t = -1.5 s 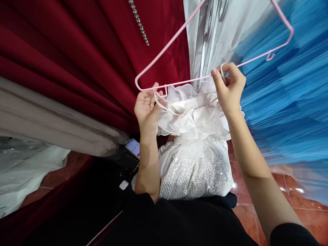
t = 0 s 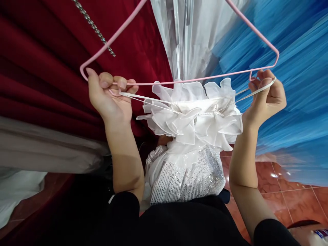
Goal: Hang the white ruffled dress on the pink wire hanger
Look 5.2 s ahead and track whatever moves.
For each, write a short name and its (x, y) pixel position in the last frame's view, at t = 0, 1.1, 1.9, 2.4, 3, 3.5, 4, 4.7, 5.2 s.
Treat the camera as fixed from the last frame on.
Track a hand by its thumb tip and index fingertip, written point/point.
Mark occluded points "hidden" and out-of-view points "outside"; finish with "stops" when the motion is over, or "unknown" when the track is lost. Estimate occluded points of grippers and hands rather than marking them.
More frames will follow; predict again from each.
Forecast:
pink wire hanger: (180, 46) (188, 47) (169, 48) (176, 48) (155, 47) (147, 51) (155, 46) (188, 46) (201, 47)
white ruffled sequin dress: (189, 140) (183, 142) (177, 144) (178, 142) (182, 146) (185, 146) (188, 143) (188, 145) (184, 147)
left hand: (84, 66)/(104, 86) (94, 72)/(115, 81) (97, 92)/(107, 94) (109, 95)/(100, 83) (146, 103)/(144, 96) (151, 80)/(160, 84) (143, 76)/(154, 86) (153, 75)/(161, 84) (135, 107)/(135, 97)
right hand: (264, 78)/(265, 72) (195, 81)/(196, 82) (189, 84)/(189, 85) (189, 84)/(189, 85) (187, 84)/(186, 84) (214, 89)/(211, 84) (227, 81)/(223, 88) (211, 89)/(208, 85) (224, 75)/(211, 81)

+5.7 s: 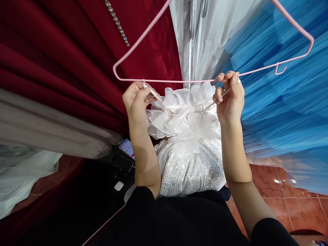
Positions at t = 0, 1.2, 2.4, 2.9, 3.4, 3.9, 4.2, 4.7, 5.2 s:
pink wire hanger: (214, 42) (181, 42) (194, 44) (193, 48) (196, 50) (215, 46) (214, 43) (212, 43) (177, 47)
white ruffled sequin dress: (189, 141) (198, 139) (194, 141) (192, 141) (186, 137) (189, 136) (190, 135) (189, 134) (190, 139)
left hand: (148, 87)/(150, 91) (162, 70)/(168, 76) (144, 99)/(147, 99) (152, 92)/(148, 98) (105, 97)/(111, 85) (128, 90)/(125, 85) (135, 86)/(129, 86) (137, 83)/(127, 85) (155, 94)/(155, 85)
right hand: (248, 69)/(223, 80) (270, 85)/(265, 82) (209, 81)/(207, 85) (209, 80)/(208, 83) (208, 78)/(207, 83) (212, 79)/(213, 85) (210, 77)/(212, 84) (208, 77)/(213, 84) (207, 77)/(208, 83)

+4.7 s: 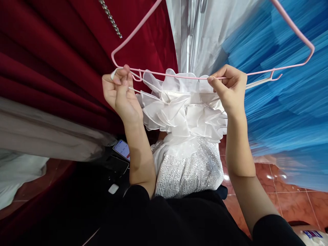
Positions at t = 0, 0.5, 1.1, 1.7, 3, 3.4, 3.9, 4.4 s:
pink wire hanger: (213, 40) (175, 42) (174, 38) (172, 40) (191, 35) (210, 38) (211, 37) (203, 34)
white ruffled sequin dress: (187, 135) (188, 140) (193, 139) (197, 139) (191, 140) (180, 134) (184, 135) (189, 136)
left hand: (130, 81)/(119, 83) (151, 92)/(151, 83) (157, 63)/(169, 76) (157, 64)/(168, 78) (165, 90)/(162, 76) (78, 66)/(40, 25) (136, 48)/(149, 31) (93, 72)/(111, 65)
right hand: (207, 75)/(213, 83) (207, 76)/(207, 82) (248, 92)/(259, 94) (246, 93)/(240, 99) (216, 76)/(224, 64) (225, 74)/(234, 62) (224, 76)/(235, 62) (222, 74)/(237, 57)

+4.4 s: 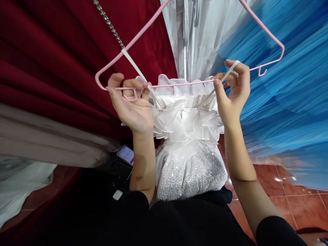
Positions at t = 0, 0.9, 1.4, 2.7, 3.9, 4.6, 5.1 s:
pink wire hanger: (195, 48) (191, 42) (189, 45) (184, 50) (173, 43) (198, 46) (197, 59)
white ruffled sequin dress: (189, 138) (192, 137) (188, 137) (183, 134) (197, 140) (193, 143) (180, 136)
left hand: (101, 85)/(117, 78) (97, 67)/(111, 78) (102, 69)/(117, 80) (50, 100)/(43, 71) (144, 76)/(157, 86) (160, 90)/(158, 80) (122, 78)/(67, 56)
right hand: (216, 80)/(228, 64) (271, 45)/(268, 43) (197, 90)/(194, 83) (202, 92)/(191, 87) (283, 67)/(274, 69) (216, 81)/(209, 81) (217, 83)/(211, 79)

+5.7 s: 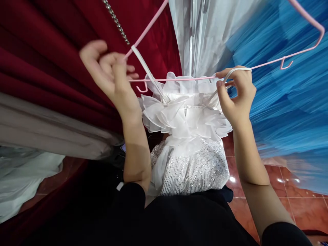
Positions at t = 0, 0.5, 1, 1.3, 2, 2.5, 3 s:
pink wire hanger: (220, 40) (194, 30) (200, 29) (197, 26) (204, 36) (201, 29) (192, 32)
white ruffled sequin dress: (189, 135) (194, 133) (196, 134) (195, 133) (194, 134) (191, 133) (194, 136)
left hand: (118, 59)/(112, 49) (89, 70)/(113, 76) (75, 56)/(110, 71) (77, 59)/(111, 73) (141, 63)/(145, 57) (29, 48)/(40, 22) (134, 78)/(128, 64)
right hand: (220, 84)/(215, 80) (278, 73)/(286, 58) (306, 13)/(293, 8) (300, 29)/(298, 19) (210, 84)/(200, 77) (218, 83)/(201, 77) (211, 84)/(197, 75)

